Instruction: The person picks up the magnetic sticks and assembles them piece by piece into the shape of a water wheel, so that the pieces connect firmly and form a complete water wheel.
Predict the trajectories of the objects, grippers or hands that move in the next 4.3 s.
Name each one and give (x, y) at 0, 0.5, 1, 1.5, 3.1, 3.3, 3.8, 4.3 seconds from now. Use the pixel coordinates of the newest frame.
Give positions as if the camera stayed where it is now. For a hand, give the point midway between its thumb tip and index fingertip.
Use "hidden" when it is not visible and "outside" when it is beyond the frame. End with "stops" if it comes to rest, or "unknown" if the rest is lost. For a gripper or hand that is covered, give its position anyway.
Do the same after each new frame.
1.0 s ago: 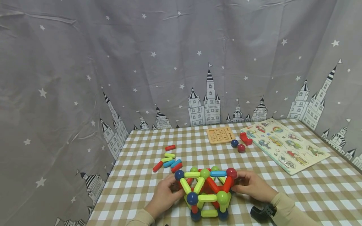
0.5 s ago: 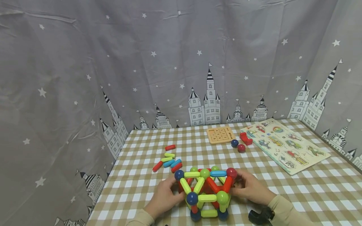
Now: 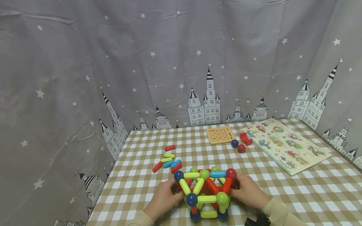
magnetic stick-and-ball wheel structure: (206, 193) (206, 193) (206, 193) (207, 194) (206, 192) (206, 190) (207, 177) (207, 177)
left hand: (179, 188) (179, 186) (179, 185) (180, 186) (183, 184) (182, 182) (181, 166) (183, 164)
right hand: (220, 186) (220, 185) (220, 184) (220, 185) (217, 184) (216, 183) (218, 164) (217, 162)

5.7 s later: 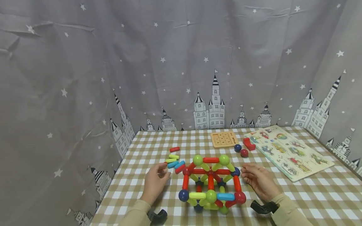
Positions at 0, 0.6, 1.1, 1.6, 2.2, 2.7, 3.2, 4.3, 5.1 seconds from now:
red magnetic stick: hidden (163, 166) (161, 169) (181, 162) (203, 187) (203, 191) stops
blue magnetic stick: (173, 164) (173, 164) (173, 164) (173, 164) (173, 164) (173, 164) (173, 164) (187, 190) (184, 191)
left hand: (160, 167) (156, 165) (156, 167) (176, 163) (200, 187) (165, 156) (165, 165) (178, 188) (175, 168)
right hand: (236, 164) (235, 165) (235, 165) (235, 165) (235, 165) (234, 165) (228, 167) stops

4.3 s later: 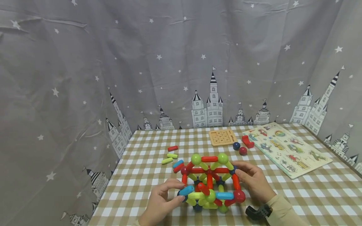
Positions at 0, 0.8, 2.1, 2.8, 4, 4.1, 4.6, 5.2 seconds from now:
red magnetic ball: (243, 151) (243, 151) (234, 144) (194, 180) (189, 187) stops
red magnetic stick: (179, 168) (179, 168) (179, 168) (179, 168) (179, 168) (179, 168) (180, 167) (176, 158)
left hand: (177, 188) (174, 168) (188, 178) (187, 176) (183, 181) (183, 182) (173, 169) (167, 158)
right hand: (227, 165) (226, 166) (222, 149) (187, 183) (222, 170) stops

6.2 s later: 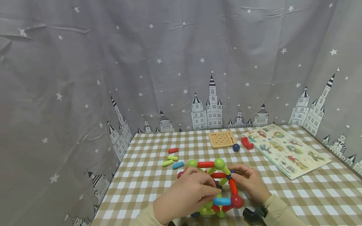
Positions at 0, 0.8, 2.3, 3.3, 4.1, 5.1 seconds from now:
red magnetic stick: (173, 151) (173, 151) (171, 151) (232, 157) (230, 197) (230, 197)
dark blue magnetic ball: (236, 148) (236, 148) (236, 148) (236, 148) (236, 148) (229, 155)
left hand: (210, 195) (167, 164) (174, 175) stops
right hand: (222, 170) (221, 170) (166, 153) (222, 153) (224, 183) (221, 154)

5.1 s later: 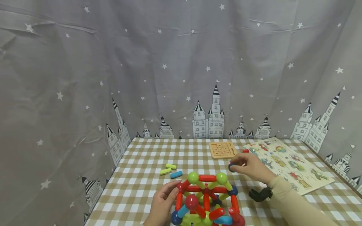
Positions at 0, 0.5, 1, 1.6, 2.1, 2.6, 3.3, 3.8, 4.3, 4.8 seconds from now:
dark blue magnetic ball: (232, 167) (228, 204) stops
lime green magnetic stick: (165, 171) (165, 171) (165, 171) (165, 171) (165, 171) (165, 171) (165, 171) (166, 168) (210, 199) (209, 201)
left hand: (173, 183) (173, 184) (173, 183) (173, 183) (173, 183) (173, 183) (153, 168) (158, 166) (197, 198) (201, 203)
right hand: (223, 166) (221, 205) (219, 204) (218, 204) (216, 205) (231, 179) (223, 186) stops

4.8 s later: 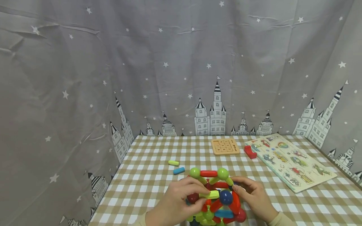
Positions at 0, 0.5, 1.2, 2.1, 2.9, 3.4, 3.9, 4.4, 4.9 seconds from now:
blue magnetic stick: (179, 171) (179, 171) (179, 171) (175, 165) (195, 177) (195, 182) stops
left hand: (201, 197) (207, 199) (167, 165) (170, 166) (189, 185) (184, 179) (176, 178) (176, 180) (176, 182)
right hand: (224, 181) (224, 181) (224, 181) (225, 181) (224, 182) (224, 182) (227, 168) (190, 144) (167, 166)

